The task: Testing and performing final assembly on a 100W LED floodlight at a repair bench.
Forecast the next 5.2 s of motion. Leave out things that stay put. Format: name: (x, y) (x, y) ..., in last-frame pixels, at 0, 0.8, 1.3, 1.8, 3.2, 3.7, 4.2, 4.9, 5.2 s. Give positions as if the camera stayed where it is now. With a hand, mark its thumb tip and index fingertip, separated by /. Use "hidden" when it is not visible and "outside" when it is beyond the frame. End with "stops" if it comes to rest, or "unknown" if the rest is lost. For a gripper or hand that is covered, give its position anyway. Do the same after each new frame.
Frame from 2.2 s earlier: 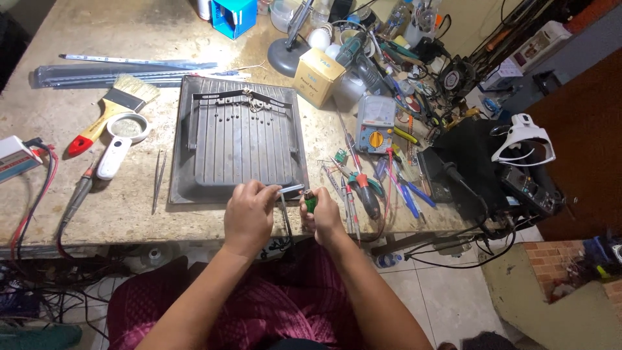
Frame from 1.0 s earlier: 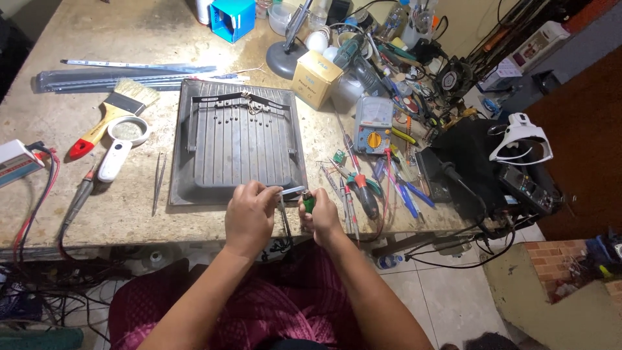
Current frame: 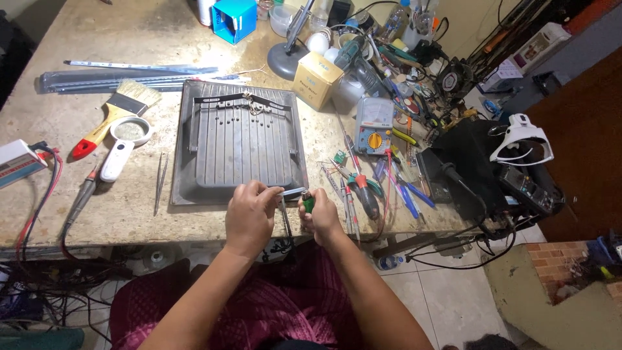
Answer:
translucent hot glue stick: (292, 191) (291, 192) (291, 192) (291, 192) (291, 191) (291, 191) (281, 192) (317, 208) (313, 196)
green lighter: (308, 203) (308, 203) (307, 204) (306, 204) (307, 204) (306, 204) (336, 195) (340, 215) (340, 215)
left hand: (280, 197)/(281, 194) (279, 198)/(282, 194) (280, 197)/(281, 194) (280, 197)/(280, 193) (279, 196)/(279, 194) (279, 197)/(279, 194) (272, 210)/(279, 199) (292, 224)/(286, 225) (287, 227)/(286, 220)
right hand: (310, 188)/(301, 204) (309, 186)/(301, 205) (309, 187)/(301, 207) (308, 187)/(301, 208) (309, 186)/(301, 206) (308, 187)/(300, 207) (328, 197)/(329, 188) (299, 207)/(298, 200) (295, 197)/(294, 191)

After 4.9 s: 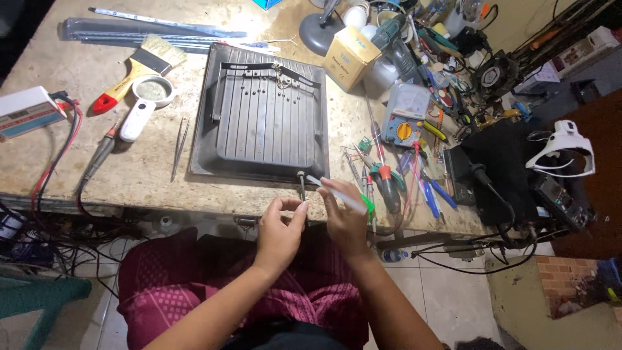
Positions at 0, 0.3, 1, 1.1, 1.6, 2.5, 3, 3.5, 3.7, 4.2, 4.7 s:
translucent hot glue stick: (337, 193) (335, 180) (333, 179) (333, 181) (336, 197) (314, 214) (316, 214) (331, 206) (333, 202) (331, 173) (305, 158)
left hand: (308, 205)/(302, 206) (302, 208)/(301, 201) (303, 206)/(303, 200) (303, 206)/(303, 200) (302, 204)/(302, 198) (297, 209)/(299, 200) (297, 212)/(298, 203) (303, 215)/(303, 203) (304, 217)/(305, 205) (298, 245)/(299, 235) (261, 247)/(260, 243)
right hand: (319, 189)/(318, 182) (316, 179)/(315, 172) (314, 179)/(313, 172) (316, 181)/(316, 174) (321, 190)/(325, 181) (306, 205)/(302, 198) (307, 203)/(307, 193) (319, 197)/(322, 188) (318, 192)/(322, 184) (315, 176)/(318, 167) (302, 170)/(308, 172)

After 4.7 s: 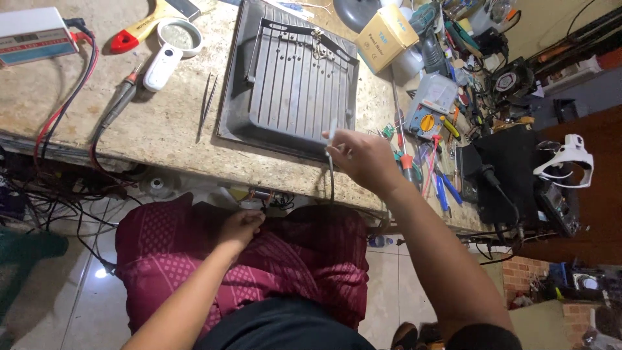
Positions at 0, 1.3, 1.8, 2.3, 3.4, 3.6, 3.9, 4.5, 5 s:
translucent hot glue stick: (332, 134) (360, 141) (358, 160) (347, 175) (342, 175) (337, 170) stops
right hand: (327, 147)/(334, 150) (356, 144)/(361, 136) (375, 170)/(375, 161) (361, 193)/(359, 187) (350, 192)/(352, 177) (336, 183)/(340, 167) (337, 182)/(338, 172) (340, 177)/(333, 171) (346, 176)/(338, 172)

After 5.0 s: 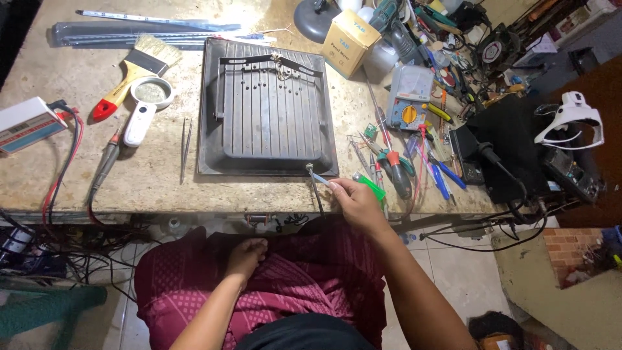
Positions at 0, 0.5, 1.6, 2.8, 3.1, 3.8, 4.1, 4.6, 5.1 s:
translucent hot glue stick: (323, 181) (324, 175) (456, 32) (520, 107) stops
black LED floodlight: (268, 109) (268, 109) (268, 109) (268, 109) (268, 109) (268, 109) (264, 122) (252, 115) (250, 90)
left hand: (265, 245)/(265, 244) (266, 243)/(264, 242) (252, 246)/(255, 243) (251, 247)/(254, 243) (253, 247)/(256, 243) (253, 241)/(257, 239) (252, 246)/(257, 241) (237, 245)/(239, 239) (206, 220)/(204, 210)
right hand: (332, 187)/(325, 184) (337, 181)/(329, 182) (457, 77)/(454, 67) (548, 98)/(563, 105) (520, 80)/(527, 81) (239, 58)/(219, 35) (234, 75)/(228, 64) (206, 82)/(222, 74) (239, 33)/(249, 30)

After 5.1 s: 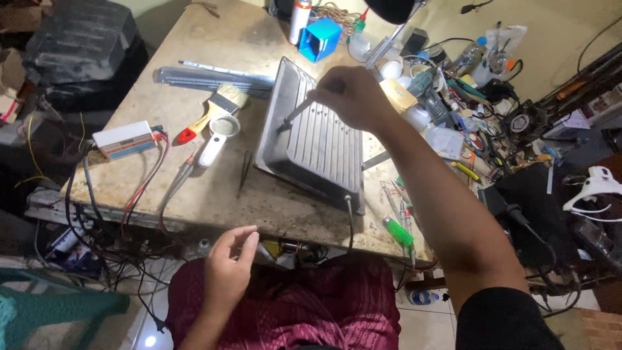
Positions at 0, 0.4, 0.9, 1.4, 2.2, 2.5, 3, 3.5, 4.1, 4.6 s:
black LED floodlight: (313, 139) (306, 124) (280, 107) (308, 112) (324, 111) (322, 118) stops
black desk lamp: (394, 12) (394, 12) (394, 12) (394, 12) (394, 12) (394, 12) (394, 12) (394, 12) outside (437, 6)
left hand: (256, 241)/(255, 232) (239, 256)/(239, 251) (234, 255)/(234, 248) (205, 280)/(203, 275) (204, 278)/(198, 276) (199, 279)/(193, 272) (217, 269)/(203, 261) (224, 264)/(212, 259) (224, 264)/(213, 259) (213, 268)/(204, 264)
right hand: (313, 98)/(320, 96) (354, 76)/(353, 71) (354, 85)/(353, 80) (396, 105)/(388, 103) (411, 118)/(404, 116) (424, 136)/(419, 125) (396, 188)/(402, 177) (401, 138)/(411, 114) outside outside

